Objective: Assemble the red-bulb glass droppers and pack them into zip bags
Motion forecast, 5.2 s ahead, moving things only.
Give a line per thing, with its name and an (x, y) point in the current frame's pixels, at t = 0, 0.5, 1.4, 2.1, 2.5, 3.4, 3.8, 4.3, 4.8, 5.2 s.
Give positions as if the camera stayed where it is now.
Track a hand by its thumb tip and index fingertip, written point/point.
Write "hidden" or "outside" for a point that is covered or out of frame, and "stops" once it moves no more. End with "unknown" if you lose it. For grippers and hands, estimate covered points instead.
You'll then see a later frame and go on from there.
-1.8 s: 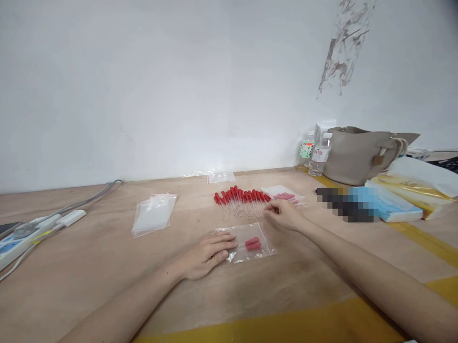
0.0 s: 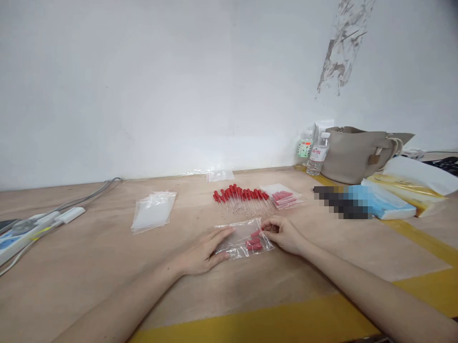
red-bulb glass dropper: hidden hidden hidden (259, 193) (272, 211) (243, 232) (242, 232) (239, 230) stops
red-bulb glass dropper: hidden hidden hidden hidden hidden hidden hidden hidden (262, 194) (270, 209)
left hand: (229, 255)/(235, 230) (228, 256)/(238, 238) (228, 256)/(237, 240) (228, 256)/(237, 240) (228, 256)/(237, 240) (229, 256)/(236, 230) (228, 256)/(238, 238) (228, 255)/(237, 237) (228, 254)/(237, 234) unknown
right hand: (262, 232)/(261, 230) (269, 208)/(267, 208) (251, 205)/(252, 202) (260, 195)/(263, 184) (269, 210)/(276, 195) (256, 232)/(250, 224) (261, 239)/(253, 222) (265, 206)/(262, 202) (257, 199)/(261, 184) (267, 209)/(275, 199)

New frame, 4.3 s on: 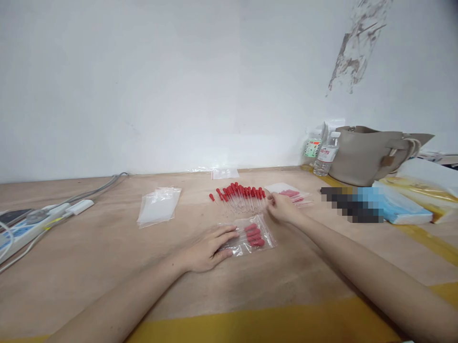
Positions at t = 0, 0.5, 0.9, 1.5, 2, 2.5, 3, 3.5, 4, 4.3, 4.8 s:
clear zip bag: (247, 235) (247, 235) (247, 235) (246, 236) (245, 236) (245, 237) (249, 234) (286, 192) (283, 195) stops
clear zip bag: hidden hidden hidden hidden hidden hidden hidden (158, 205) (157, 203) (158, 205) (232, 229)
red-bulb glass dropper: hidden (267, 193) (275, 208) (264, 221) (252, 230) hidden hidden hidden hidden hidden hidden
right hand: (269, 205)/(267, 201) (262, 198)/(266, 183) (272, 208)/(280, 198) (267, 214)/(272, 212) (259, 226)/(257, 224) (256, 226)/(256, 228) (256, 223)/(258, 226) (288, 187)/(290, 189) (274, 198)/(274, 198) (264, 198)/(264, 192) (268, 195)/(277, 182)

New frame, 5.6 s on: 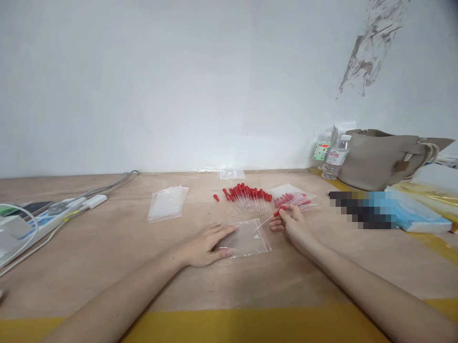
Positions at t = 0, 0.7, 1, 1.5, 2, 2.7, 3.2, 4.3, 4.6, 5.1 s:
red-bulb glass dropper: (271, 218) (260, 225) (248, 233) (249, 239) stops
red-bulb glass dropper: hidden hidden hidden hidden (265, 197) (275, 216) (264, 227) (248, 236) stops
red-bulb glass dropper: hidden hidden hidden hidden hidden hidden hidden hidden (276, 204) (278, 214)
left hand: (231, 253)/(240, 228) (232, 251)/(239, 226) (234, 250)/(243, 226) (230, 243)/(241, 236) (231, 245)/(242, 235) (231, 244)/(242, 236) (232, 247)/(240, 228) (231, 249)/(241, 237) (231, 249)/(242, 236) unknown
right hand: (278, 208)/(285, 207) (266, 226)/(269, 222) (257, 234)/(259, 232) (269, 210)/(270, 211) (264, 197)/(266, 186) (272, 212)/(282, 205) (270, 224)/(272, 224) unknown

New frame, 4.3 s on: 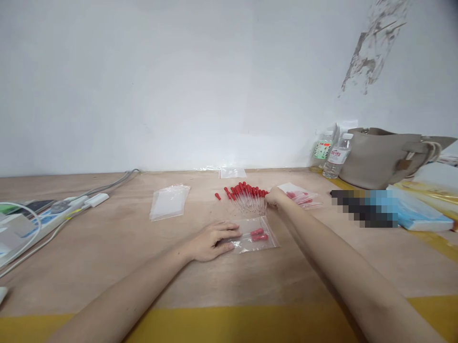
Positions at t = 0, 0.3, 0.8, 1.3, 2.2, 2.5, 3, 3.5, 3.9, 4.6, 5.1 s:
red-bulb glass dropper: hidden (277, 202) (280, 212) (277, 217) (261, 228) (251, 229) hidden hidden hidden hidden hidden

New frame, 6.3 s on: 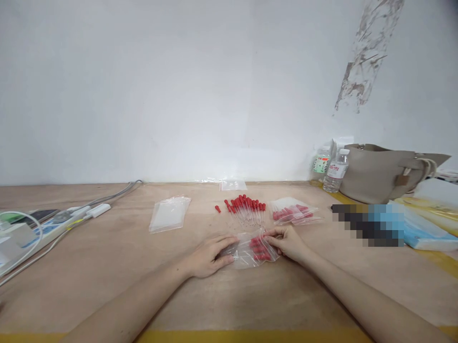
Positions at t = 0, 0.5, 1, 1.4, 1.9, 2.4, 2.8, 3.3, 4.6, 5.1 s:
clear zip bag: (252, 249) (251, 249) (251, 249) (251, 247) (250, 245) (250, 245) (249, 245) (248, 247) (285, 204) (283, 212)
red-bulb glass dropper: (253, 241) (249, 242) (249, 243) (245, 238) (244, 238) (244, 238) (243, 237) (243, 237) hidden hidden
red-bulb glass dropper: hidden hidden hidden hidden hidden (277, 221) (264, 234) (253, 241) hidden hidden
left hand: (234, 260)/(242, 240) (232, 259)/(242, 249) (232, 260)/(242, 245) (233, 260)/(245, 251) (231, 260)/(242, 246) unknown
right hand: (263, 238)/(262, 240) (261, 239)/(259, 244) (259, 237)/(257, 244) (272, 223)/(270, 223) unknown

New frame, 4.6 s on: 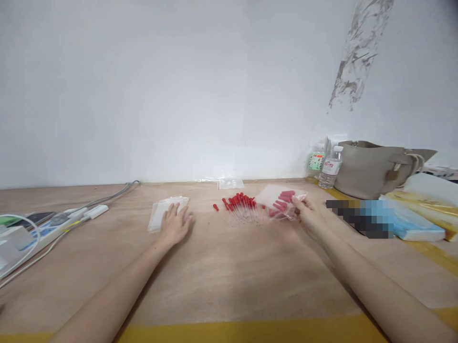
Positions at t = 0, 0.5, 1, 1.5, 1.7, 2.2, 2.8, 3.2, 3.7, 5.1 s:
clear zip bag: (166, 213) (167, 212) (167, 211) (250, 248) stops
red-bulb glass dropper: hidden hidden hidden hidden hidden (261, 208) (279, 204) (278, 225) (258, 243) (249, 247)
left hand: (191, 216)/(187, 208) (180, 218)/(177, 219) (180, 211)/(181, 210) (231, 276)/(243, 252) (232, 268)/(243, 253) (231, 265)/(239, 255) (232, 265)/(240, 248) (232, 265)/(240, 247) stops
right hand: (290, 198)/(288, 200) (276, 210)/(282, 209) (263, 213)/(263, 217) (258, 212)/(257, 209) (259, 212)/(255, 209) (259, 211)/(260, 211) (281, 198)/(282, 193) (281, 218)/(286, 217) (266, 243)/(269, 242) (252, 198)/(253, 202)

